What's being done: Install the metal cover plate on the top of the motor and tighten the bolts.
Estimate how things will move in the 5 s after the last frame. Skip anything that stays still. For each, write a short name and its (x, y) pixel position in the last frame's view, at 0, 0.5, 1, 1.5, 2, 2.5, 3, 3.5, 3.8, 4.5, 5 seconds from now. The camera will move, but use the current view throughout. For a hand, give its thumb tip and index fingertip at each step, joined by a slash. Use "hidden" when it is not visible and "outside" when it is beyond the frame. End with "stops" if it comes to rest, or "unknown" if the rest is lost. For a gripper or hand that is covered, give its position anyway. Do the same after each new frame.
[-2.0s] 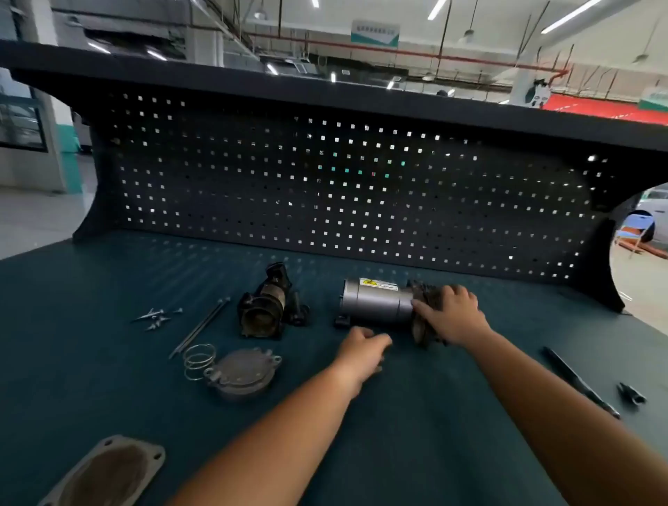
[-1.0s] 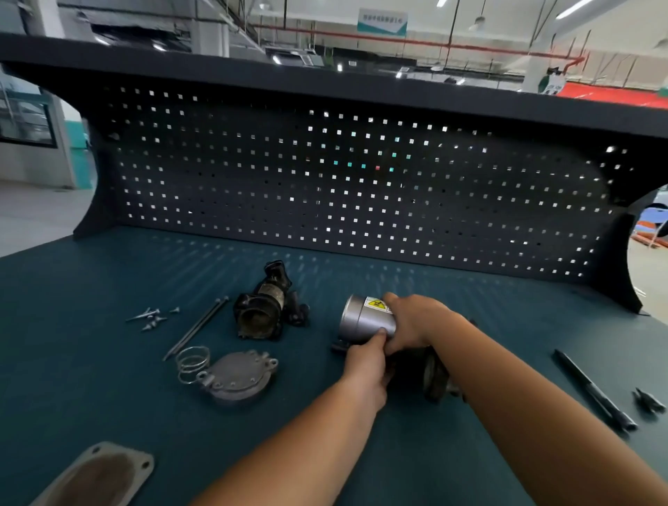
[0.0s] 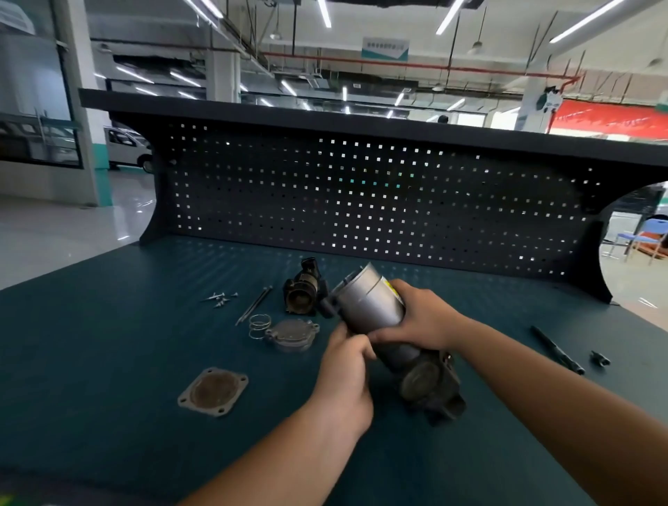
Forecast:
silver cylindrical motor with dark housing: (391, 336) (404, 334) (414, 338) (431, 344) (405, 346) (398, 359) (394, 365) (406, 398) (391, 396) (401, 393) (401, 393)
square metal cover plate: (213, 391) (213, 391) (213, 391) (213, 391) (213, 391) (213, 391) (213, 391) (213, 391) (213, 391) (250, 485) (439, 467)
left hand: (371, 362)/(383, 324) (369, 328)/(381, 281) (414, 346)/(389, 284) (435, 347)/(405, 273) (381, 349)/(373, 313) (370, 327)/(388, 338) (423, 436)/(419, 373) (350, 444)/(342, 365) (331, 428)/(331, 351) outside/(262, 463) (426, 472)/(426, 447)
right hand: (365, 337)/(378, 290) (393, 323)/(398, 291) (401, 335)/(402, 299) (402, 314)/(438, 296) (389, 300)/(397, 315) (373, 310)/(389, 330) (350, 364)/(347, 328) (343, 392)/(363, 373) (352, 402)/(361, 347) outside/(258, 444) (458, 484)/(489, 485)

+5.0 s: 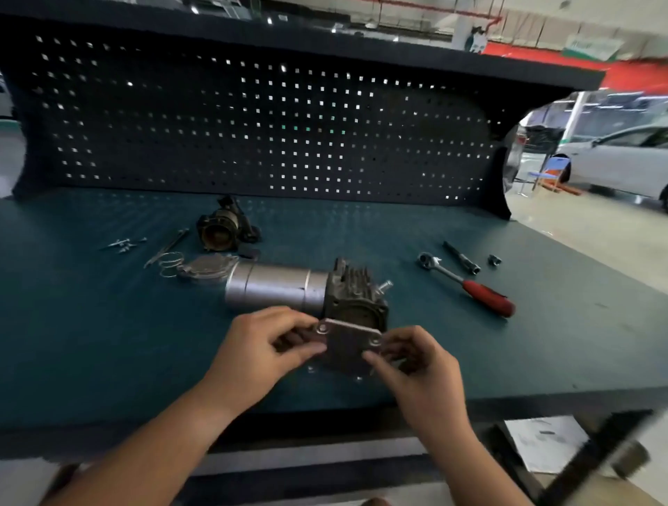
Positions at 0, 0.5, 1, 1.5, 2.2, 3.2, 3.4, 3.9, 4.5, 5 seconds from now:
silver cylindrical motor with dark housing: (308, 292) (308, 292) (308, 292) (308, 292) (297, 276) (293, 270) (291, 268) (301, 284) (321, 289) (325, 276)
square metal cover plate: (344, 349) (357, 326) (357, 326) (356, 323) (342, 250) (331, 217) (327, 211) (333, 219) (344, 223) (340, 217)
left hand: (327, 351)/(327, 331) (337, 323)/(318, 295) (339, 324)/(329, 305) (337, 319)/(332, 305) (320, 251)/(310, 244) (313, 221)/(304, 225) (314, 207)/(299, 214) (320, 212)/(315, 186) (351, 239)/(330, 180) (347, 243)/(333, 189)
right hand: (359, 359)/(380, 350) (370, 324)/(390, 321) (369, 319)/(391, 301) (368, 318)/(381, 308) (353, 229)/(359, 219) (336, 188)/(332, 192) (330, 186)/(328, 192) (326, 189)/(325, 198) (329, 194)/(329, 198) (353, 203)/(349, 184)

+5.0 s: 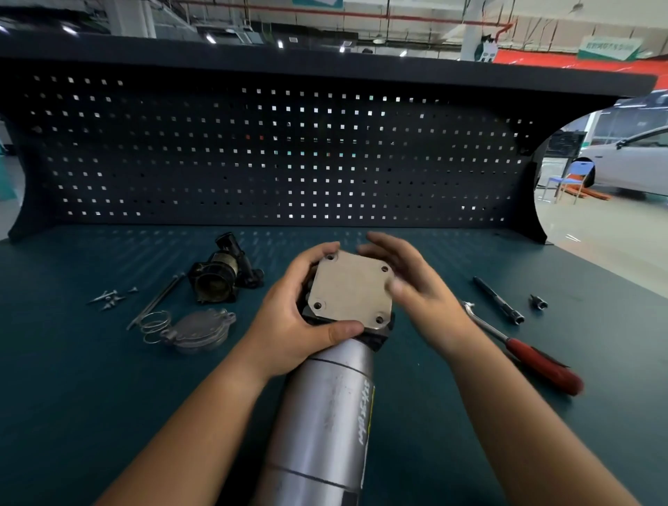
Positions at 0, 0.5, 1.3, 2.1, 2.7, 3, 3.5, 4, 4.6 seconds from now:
left hand: (363, 329)/(342, 248) (354, 330)/(330, 250) (366, 329)/(326, 227) (369, 334)/(331, 230) (369, 331)/(333, 229) (358, 313)/(326, 227) (350, 302)/(323, 233) stops
right hand: (369, 280)/(363, 241) (339, 342)/(361, 255) (363, 330)/(397, 231) (363, 333)/(391, 236) (366, 343)/(384, 265) (361, 341)/(382, 268) (362, 344)/(378, 268) (362, 345)/(378, 269) (360, 340)/(376, 267)

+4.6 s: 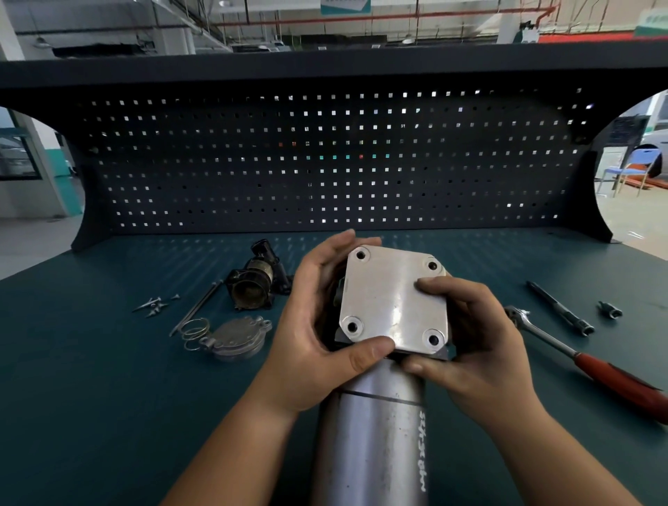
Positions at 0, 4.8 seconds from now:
left hand: (398, 318)/(357, 236) (385, 330)/(357, 261)

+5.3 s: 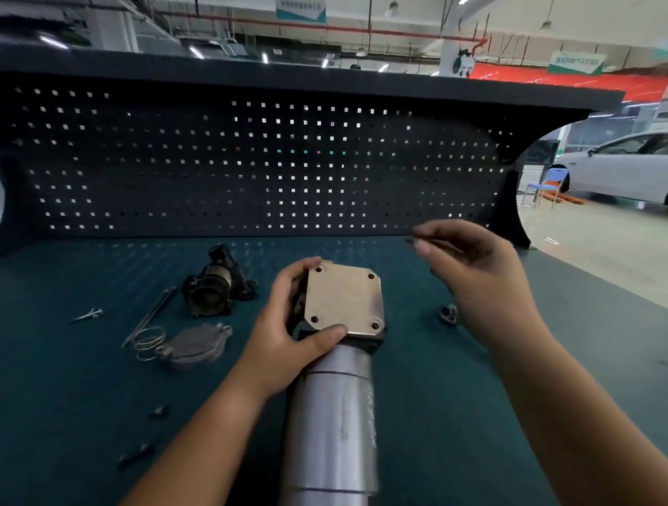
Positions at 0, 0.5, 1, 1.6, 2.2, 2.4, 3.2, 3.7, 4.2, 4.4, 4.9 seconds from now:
short metal bolt: (411, 241) (385, 315) (373, 323) stops
left hand: (343, 327)/(323, 265) (340, 325)/(325, 268) (339, 325)/(323, 261) (340, 329)/(324, 262) (341, 330)/(324, 262) (340, 329)/(324, 262) (357, 328)/(323, 261) (351, 321)/(319, 254) (353, 327)/(318, 254) (353, 334)/(318, 257) (143, 389)/(144, 380)
right hand: (406, 247)/(412, 237) (393, 314)/(387, 299) (368, 325)/(369, 317) (374, 326)/(373, 305) (382, 321)/(382, 309) (380, 324)/(380, 309) (381, 323)/(369, 309) (376, 327)/(370, 300) (383, 322)/(371, 298) (382, 322)/(376, 293) (370, 421)/(348, 430)

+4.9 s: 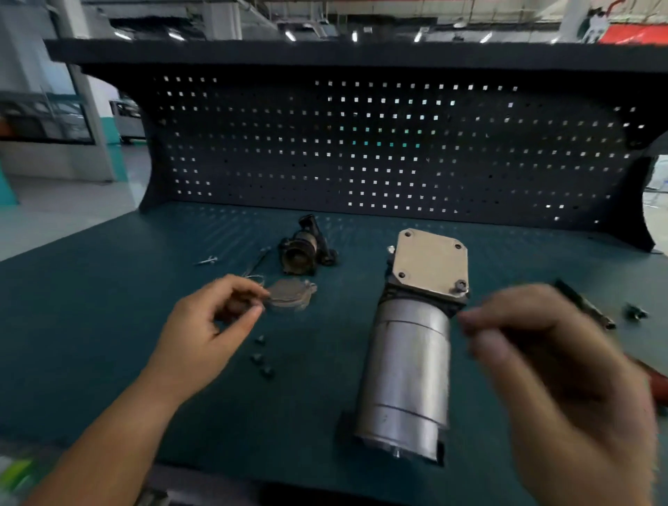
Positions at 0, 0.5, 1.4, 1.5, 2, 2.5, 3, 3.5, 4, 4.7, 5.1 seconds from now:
short metal bolt: (257, 359) (297, 315) (398, 206) (413, 208) (416, 231) (414, 236) (416, 229) stops
short metal bolt: (267, 372) (343, 318) (495, 211) (471, 224) (462, 242) stops
left hand: (265, 309)/(269, 300) (265, 362)/(278, 340) (400, 218)/(401, 200) (408, 217)/(416, 200) (410, 230)/(430, 210) (410, 235)/(430, 232) (415, 229)/(420, 209) (413, 233)/(417, 226) (407, 234)/(421, 223) (410, 232)/(420, 224) (419, 238)/(416, 225)
right hand: (464, 333)/(448, 331) (260, 376)/(282, 342) (488, 217)/(498, 195) (467, 234)/(474, 213) (460, 246)/(459, 230) (456, 246)/(460, 229) (456, 246)/(459, 229) (465, 243)/(455, 234) (457, 245)/(458, 234) (460, 245)/(453, 231) (463, 244)/(453, 230)

